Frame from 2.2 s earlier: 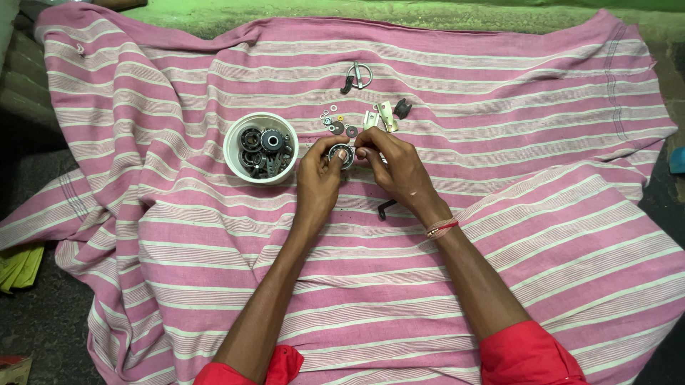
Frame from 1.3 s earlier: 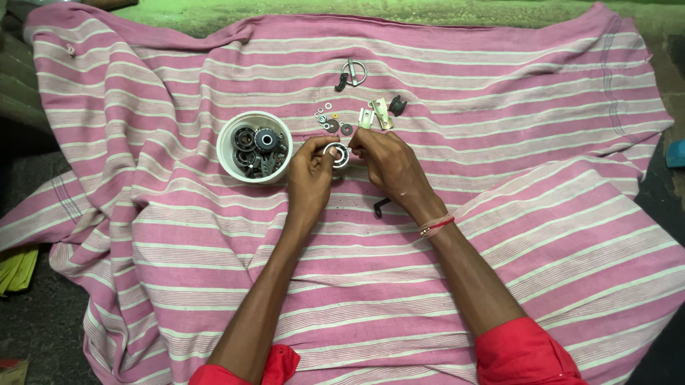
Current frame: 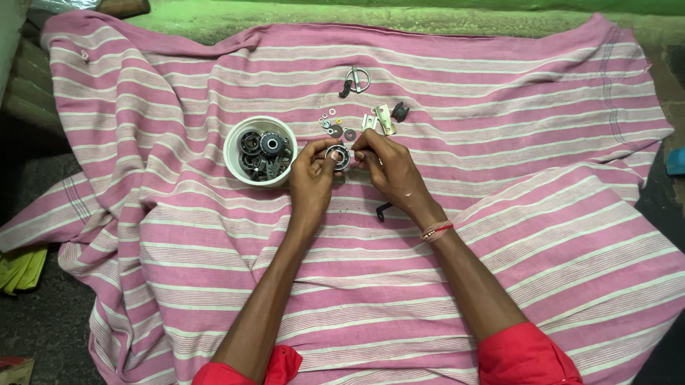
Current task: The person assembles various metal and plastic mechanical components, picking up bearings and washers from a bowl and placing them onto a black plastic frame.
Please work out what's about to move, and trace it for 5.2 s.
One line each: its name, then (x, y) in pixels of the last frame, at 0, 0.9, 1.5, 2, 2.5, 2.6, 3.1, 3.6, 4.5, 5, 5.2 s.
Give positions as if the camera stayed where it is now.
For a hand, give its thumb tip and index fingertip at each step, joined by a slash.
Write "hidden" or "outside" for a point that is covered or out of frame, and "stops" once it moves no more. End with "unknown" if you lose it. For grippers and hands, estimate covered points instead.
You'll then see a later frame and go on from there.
left hand: (337, 152)/(337, 141) (338, 154)/(338, 139) (339, 153)/(339, 140) (343, 157)/(339, 138) (341, 157)/(334, 141) (342, 157)/(336, 139) (348, 160)/(342, 141) (348, 160)/(339, 145) (349, 160)/(346, 143) (345, 160)/(339, 145) (344, 160)/(339, 145)

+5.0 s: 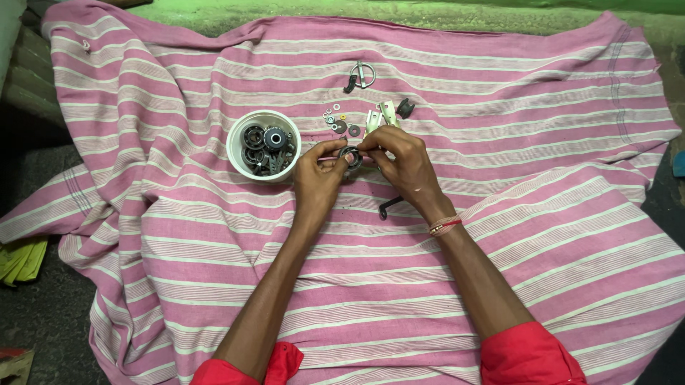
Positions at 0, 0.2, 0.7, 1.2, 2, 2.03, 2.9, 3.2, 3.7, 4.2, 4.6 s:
metal ball bearing: (349, 157) (349, 157) (352, 155) (358, 171) (354, 175) (355, 174) (354, 146) (354, 146) (352, 145) stops
left hand: (350, 157)/(344, 142) (348, 157)/(344, 142) (350, 164)/(352, 148) (357, 179)/(361, 149) (355, 181)/(360, 160) (356, 180)/(360, 158) (338, 141)/(358, 132) (338, 140)/(359, 132) (335, 139)/(356, 130) stops
right hand: (366, 152)/(363, 146) (368, 154)/(365, 147) (379, 137)/(380, 134) (380, 135)/(382, 131) (382, 135)/(383, 131) (383, 134)/(383, 130) (371, 142)/(363, 130) (371, 141)/(363, 132) (374, 142)/(367, 135) (374, 147)/(371, 141) (378, 145)/(371, 142)

